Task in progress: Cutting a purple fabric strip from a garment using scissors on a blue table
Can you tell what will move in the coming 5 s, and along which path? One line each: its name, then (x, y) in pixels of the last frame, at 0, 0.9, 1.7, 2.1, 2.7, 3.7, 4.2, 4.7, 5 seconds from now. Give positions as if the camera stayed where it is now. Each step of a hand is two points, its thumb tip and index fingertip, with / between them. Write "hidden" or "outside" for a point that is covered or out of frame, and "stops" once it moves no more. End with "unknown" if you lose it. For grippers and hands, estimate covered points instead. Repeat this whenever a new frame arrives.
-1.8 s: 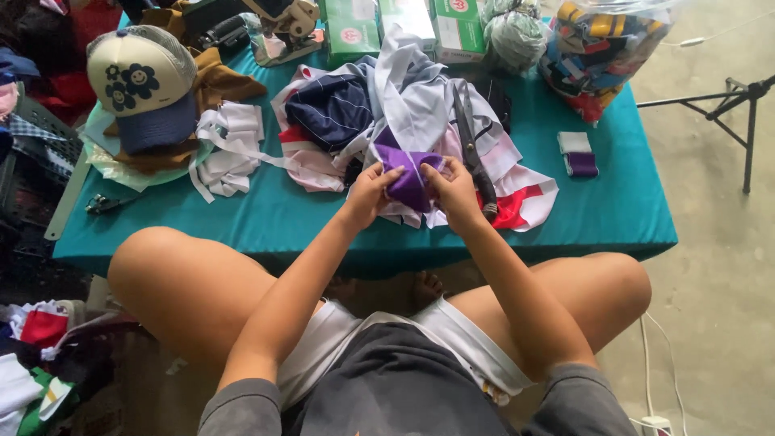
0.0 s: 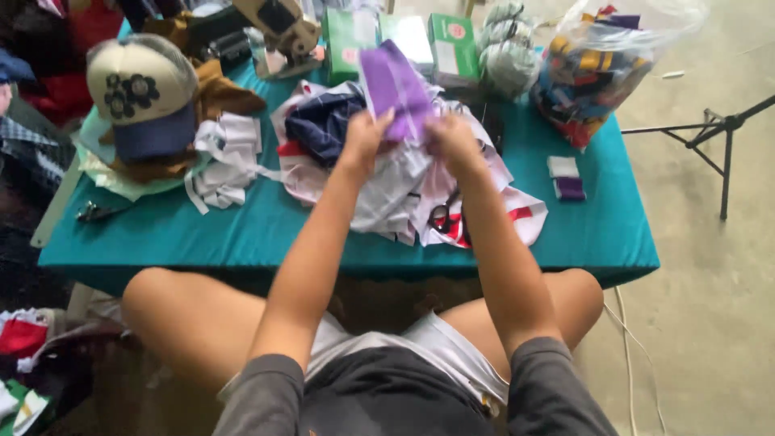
purple fabric piece with white stripes: (396, 92) (385, 117) (383, 119) (385, 123) (385, 119) (384, 118) (383, 112) (378, 94) (375, 98)
large black scissors: (448, 208) (467, 174) (477, 192) (466, 196) (438, 206) (426, 254) (414, 243) (412, 180) (408, 178)
left hand: (396, 106)/(389, 117) (375, 158)/(377, 164) (385, 158)/(381, 170) (385, 161)/(383, 172) (382, 161)/(380, 169) (391, 151)/(386, 150) (400, 157)/(387, 152) (407, 119)/(392, 114) (399, 120)/(386, 119)
right hand: (426, 118)/(429, 116) (449, 206)/(471, 201) (473, 204)/(473, 214) (463, 219)/(465, 225) (442, 230)/(437, 234) (439, 279)/(431, 290) (420, 270)/(417, 281) (404, 204)/(408, 216) (414, 191)/(407, 214)

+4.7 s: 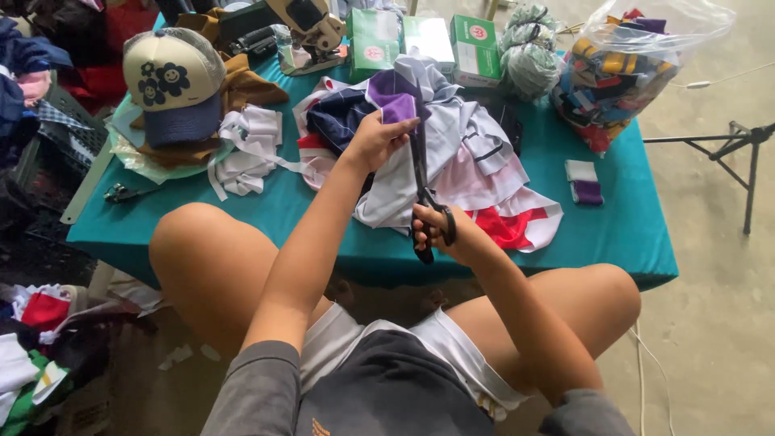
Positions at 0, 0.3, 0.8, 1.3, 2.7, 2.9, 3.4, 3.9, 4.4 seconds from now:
purple fabric piece with white stripes: (392, 98) (389, 102) (400, 111) (404, 115) stops
large black scissors: (423, 182) (419, 179) (423, 199) (426, 198) (424, 208) stops
left hand: (419, 122)/(406, 118) (412, 124)/(399, 123) (414, 132)/(406, 125) (419, 142)/(412, 133) (384, 121)/(395, 127) (383, 120)/(394, 124) stops
right hand: (414, 204)/(418, 217) (424, 192)/(417, 216) (425, 224)/(416, 237) (421, 224)/(417, 236) (421, 240)/(422, 250) stops

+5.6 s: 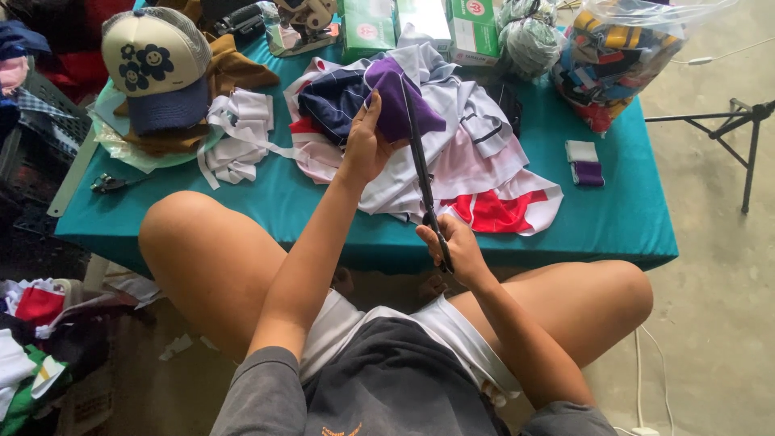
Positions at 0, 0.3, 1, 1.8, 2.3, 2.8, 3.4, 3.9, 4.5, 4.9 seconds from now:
purple fabric piece with white stripes: (398, 101) (398, 100) (353, 82) (366, 98) (351, 100) (366, 108) (375, 91) (384, 102) (394, 103) (378, 102)
large black scissors: (425, 191) (425, 191) (450, 190) (444, 197) (419, 212) (415, 204) (400, 164) (404, 178) (394, 175) (393, 178)
left hand: (374, 95)/(386, 97) (375, 94)/(388, 97) (321, 83)/(335, 69) (346, 82)/(358, 88) (333, 75)/(343, 84) (388, 102)/(375, 100) (385, 109)/(377, 100) (384, 92)/(390, 101) (374, 57)/(384, 81) (367, 66)/(359, 102)
right hand: (416, 227)/(426, 236) (416, 226)/(426, 238) (458, 211)/(443, 231) (450, 231)/(437, 240) (431, 252)/(426, 258) (421, 241)/(416, 247) (399, 204)/(397, 207) (393, 218)/(396, 217) (384, 214)/(392, 220) (389, 218)/(391, 222)

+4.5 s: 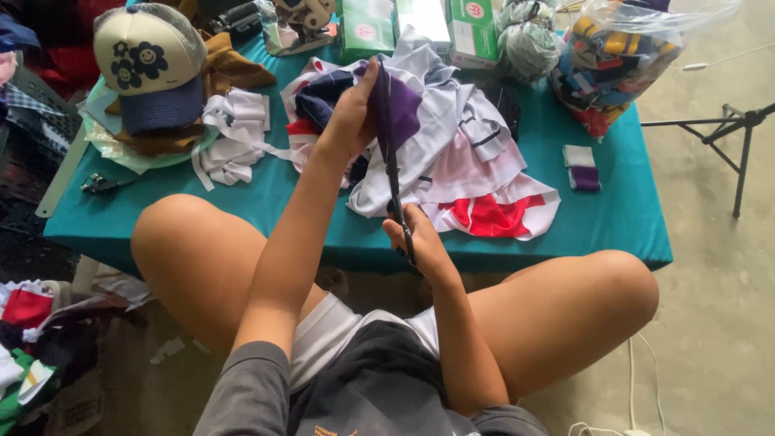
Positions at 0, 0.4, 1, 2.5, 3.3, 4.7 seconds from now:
purple fabric piece with white stripes: (395, 109) (379, 107) (390, 131) (390, 116) stops
large black scissors: (394, 182) (393, 184) (397, 198) stops
left hand: (375, 63)/(385, 86) (368, 72)/(359, 107) (379, 96)/(370, 128) (367, 83)/(367, 112) (365, 82)/(370, 104) (364, 80)/(370, 103)
right hand: (384, 221)/(392, 226) (389, 225)/(390, 229) (389, 241)/(390, 242) (391, 246)/(390, 244) (385, 241)/(393, 248) (382, 238)/(396, 248)

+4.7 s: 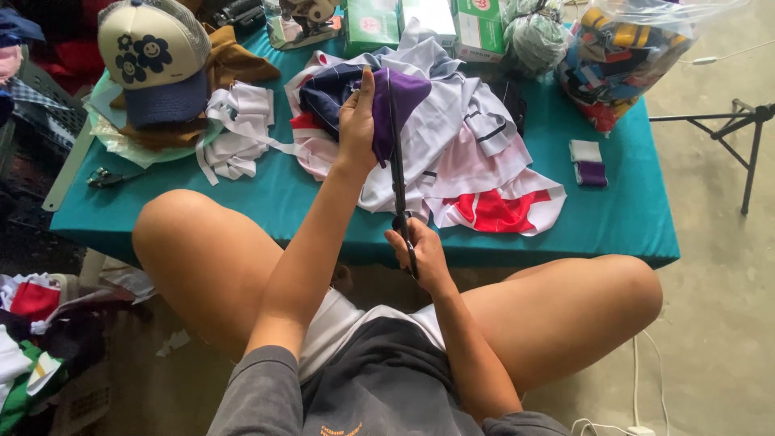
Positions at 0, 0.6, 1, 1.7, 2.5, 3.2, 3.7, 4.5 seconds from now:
purple fabric piece with white stripes: (395, 107) (361, 122) (385, 133) (379, 125) (367, 112) (370, 113) (377, 105) (398, 117)
large black scissors: (400, 191) (419, 208) (447, 192) (423, 205) (416, 215) (417, 210) (409, 208) (406, 196)
left hand: (368, 72)/(374, 96) (327, 89)/(338, 117) (389, 122)/(382, 135) (382, 95)/(379, 110) (359, 84)/(352, 108) (360, 85)/(360, 102) (368, 90)/(376, 87) (399, 113)/(409, 127)
right hand: (386, 232)/(400, 242) (409, 246)/(424, 257) (429, 222)/(433, 231) (417, 250)/(420, 246) (432, 266)/(423, 263) (425, 255)/(419, 257) (423, 253)/(411, 257) (401, 235)/(394, 239)

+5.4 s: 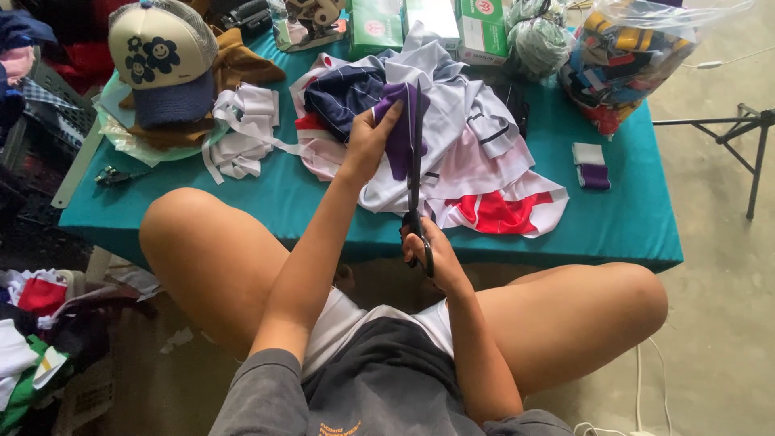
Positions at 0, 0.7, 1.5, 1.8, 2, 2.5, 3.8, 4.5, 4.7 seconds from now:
purple fabric piece with white stripes: (403, 125) (397, 114) (397, 114) (397, 113) (396, 113) (396, 113) (399, 147) (406, 150) (395, 138)
large black scissors: (413, 194) (411, 190) (409, 191) (408, 190) (408, 190) (407, 190) (442, 190) (448, 222) (439, 229)
left hand: (405, 106)/(402, 119) (391, 89)/(398, 107) (385, 87)/(397, 94) (384, 87)/(395, 93) (383, 86)/(395, 91) (382, 87)/(394, 94) (410, 130)/(407, 132) (406, 111)/(404, 129) (395, 101)/(399, 113)
right hand: (406, 234)/(401, 237) (404, 237)/(403, 235) (399, 232)/(407, 240) (396, 232)/(405, 240) (397, 232)/(405, 240) (396, 231)/(405, 241) (438, 225)/(422, 232) (454, 270)/(441, 265) (447, 276)/(430, 276)

